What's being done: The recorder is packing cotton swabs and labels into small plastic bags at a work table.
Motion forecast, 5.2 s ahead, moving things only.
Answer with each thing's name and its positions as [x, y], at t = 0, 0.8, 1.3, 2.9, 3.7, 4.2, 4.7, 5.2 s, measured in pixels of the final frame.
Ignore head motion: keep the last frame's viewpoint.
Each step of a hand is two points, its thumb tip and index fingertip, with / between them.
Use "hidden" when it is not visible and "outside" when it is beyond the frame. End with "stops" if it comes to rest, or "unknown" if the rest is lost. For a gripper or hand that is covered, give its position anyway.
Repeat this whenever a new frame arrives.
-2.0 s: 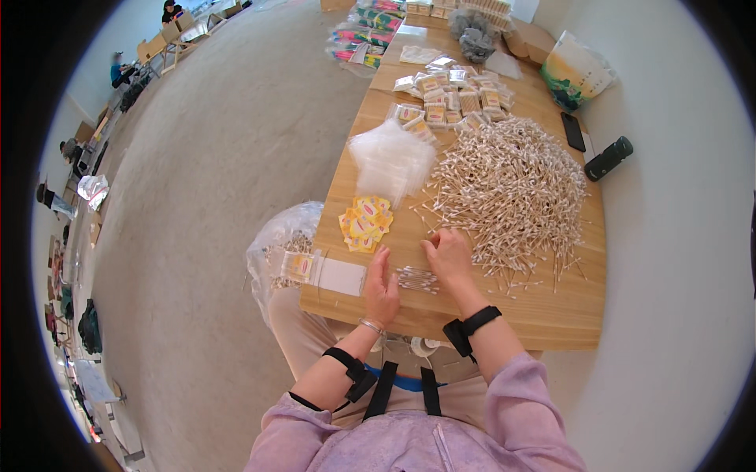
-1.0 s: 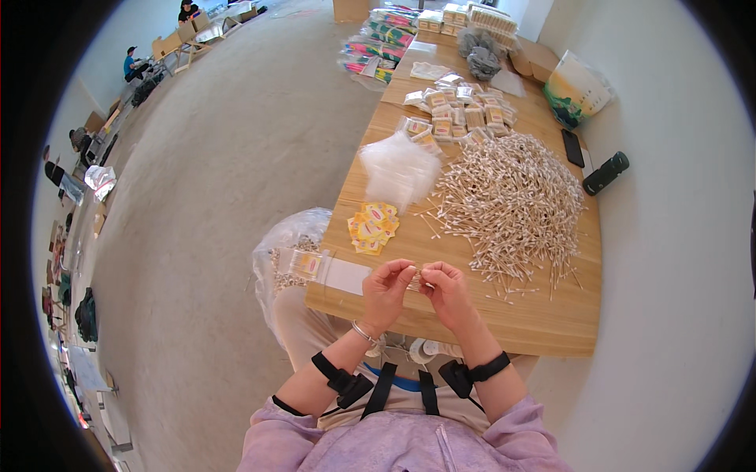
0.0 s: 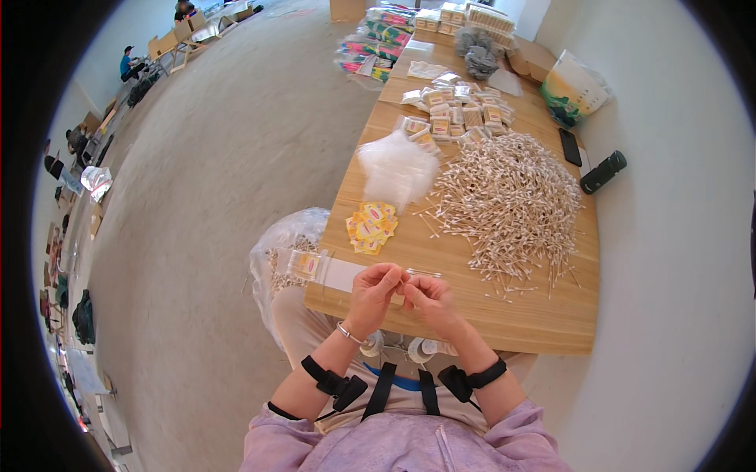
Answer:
single cotton swab: [403, 281] [404, 280] [345, 272] hidden hidden hidden hidden hidden
row of cotton swabs: [423, 275] [423, 275] [423, 275] [407, 274] [414, 272] [413, 274] [408, 276] [407, 277]
left hand: [395, 271]/[401, 272] [393, 268]/[402, 272] [326, 257]/[329, 264] [387, 258]/[398, 247] [387, 259]/[400, 248] [384, 258]/[398, 246] [387, 260]/[399, 249] [412, 325]/[407, 294]
right hand: [402, 289]/[400, 288] [405, 284]/[398, 294] [412, 276]/[408, 282] [399, 308]/[417, 271] [442, 270]/[446, 252] [429, 281]/[440, 259] [398, 309]/[424, 271] unknown

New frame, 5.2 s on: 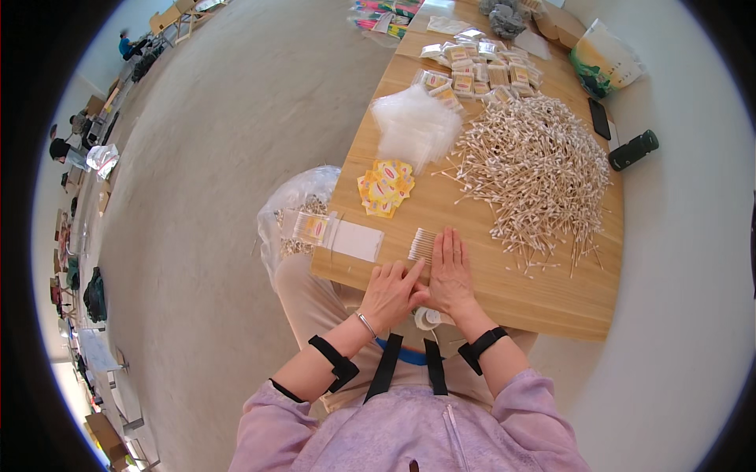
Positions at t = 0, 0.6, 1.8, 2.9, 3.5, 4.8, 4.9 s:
row of cotton swabs: [423, 247] [423, 246] [425, 245] [430, 244] [425, 251] [391, 243] [384, 244]
left hand: [426, 296]/[422, 262] [435, 294]/[424, 258] [439, 284]/[427, 249] [432, 266]/[425, 233] [419, 247]/[419, 234] [377, 221]/[389, 210] [371, 220]/[385, 210]

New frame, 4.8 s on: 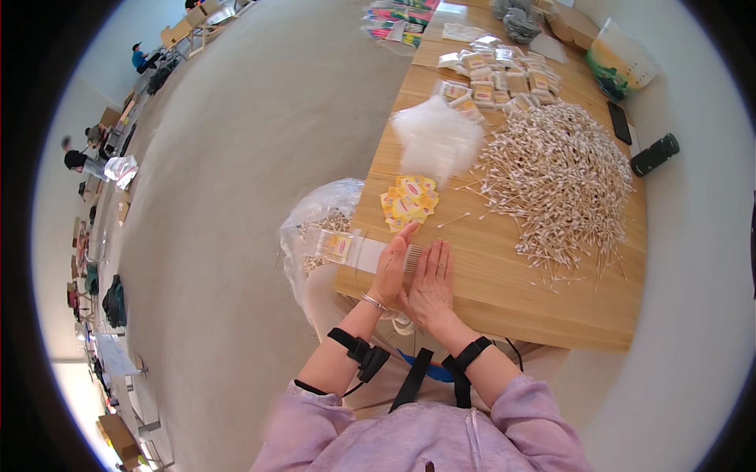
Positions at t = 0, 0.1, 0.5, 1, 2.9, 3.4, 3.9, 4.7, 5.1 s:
row of cotton swabs: [413, 260] [407, 260] [407, 259] [380, 257] [356, 252] [341, 246] hidden hidden hidden
left hand: [399, 237]/[411, 225] [392, 237]/[406, 225] [388, 236]/[405, 224] [360, 237]/[378, 224] [311, 221]/[343, 217] [315, 222]/[346, 216] [369, 228]/[366, 211] [484, 266]/[487, 262] [484, 267]/[484, 264]
right hand: [398, 286]/[428, 248] [393, 286]/[424, 247] [393, 282]/[423, 245] [370, 285]/[396, 246] [365, 242]/[384, 216] [340, 237]/[357, 214] [462, 232]/[458, 216] [492, 246]/[497, 236] [521, 246]/[523, 230]

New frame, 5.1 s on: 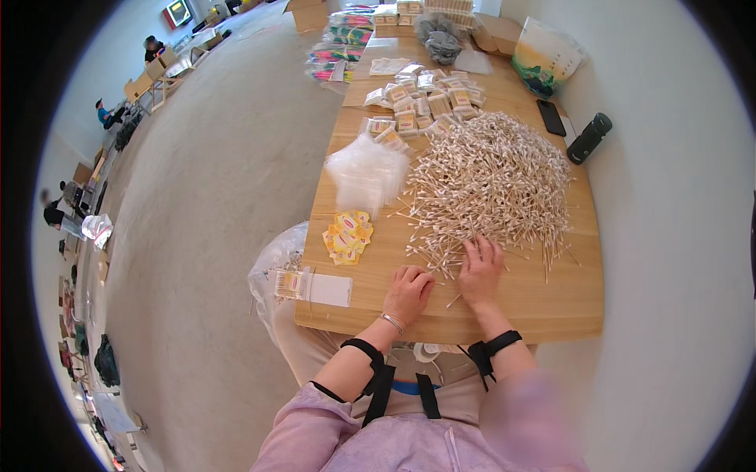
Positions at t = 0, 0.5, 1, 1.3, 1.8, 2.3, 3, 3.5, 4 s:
left hand: [431, 284]/[431, 281] [420, 259]/[418, 247] [422, 248]/[420, 242] [436, 248]/[435, 247] [432, 277]/[430, 270] [423, 283]/[422, 280] [422, 285]/[422, 280] [418, 277]/[415, 260] [419, 280]/[420, 272]
right hand: [464, 257]/[464, 243] [469, 272]/[473, 252] [470, 266]/[475, 253] [486, 267]/[491, 260] [494, 261]/[499, 256] [440, 265]/[443, 263] [446, 266]/[447, 259] [451, 273]/[452, 268] [450, 268]/[452, 264]

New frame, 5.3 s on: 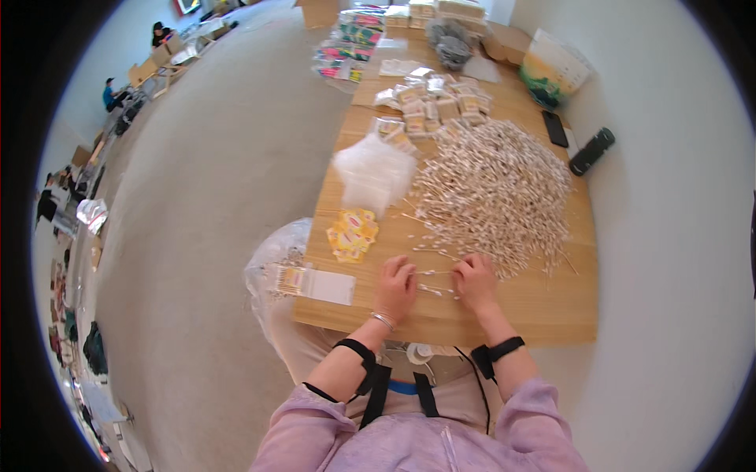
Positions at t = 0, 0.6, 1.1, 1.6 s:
small bunch of loose cotton swabs: [436, 287] [448, 285] [453, 287] hidden
left hand: [414, 277]/[413, 271] [436, 287]/[431, 277] [442, 293]/[440, 283] [445, 289]/[438, 261]
right hand: [457, 272]/[458, 270] [470, 284]/[471, 277] [492, 298]/[492, 285] [456, 264]/[456, 252]

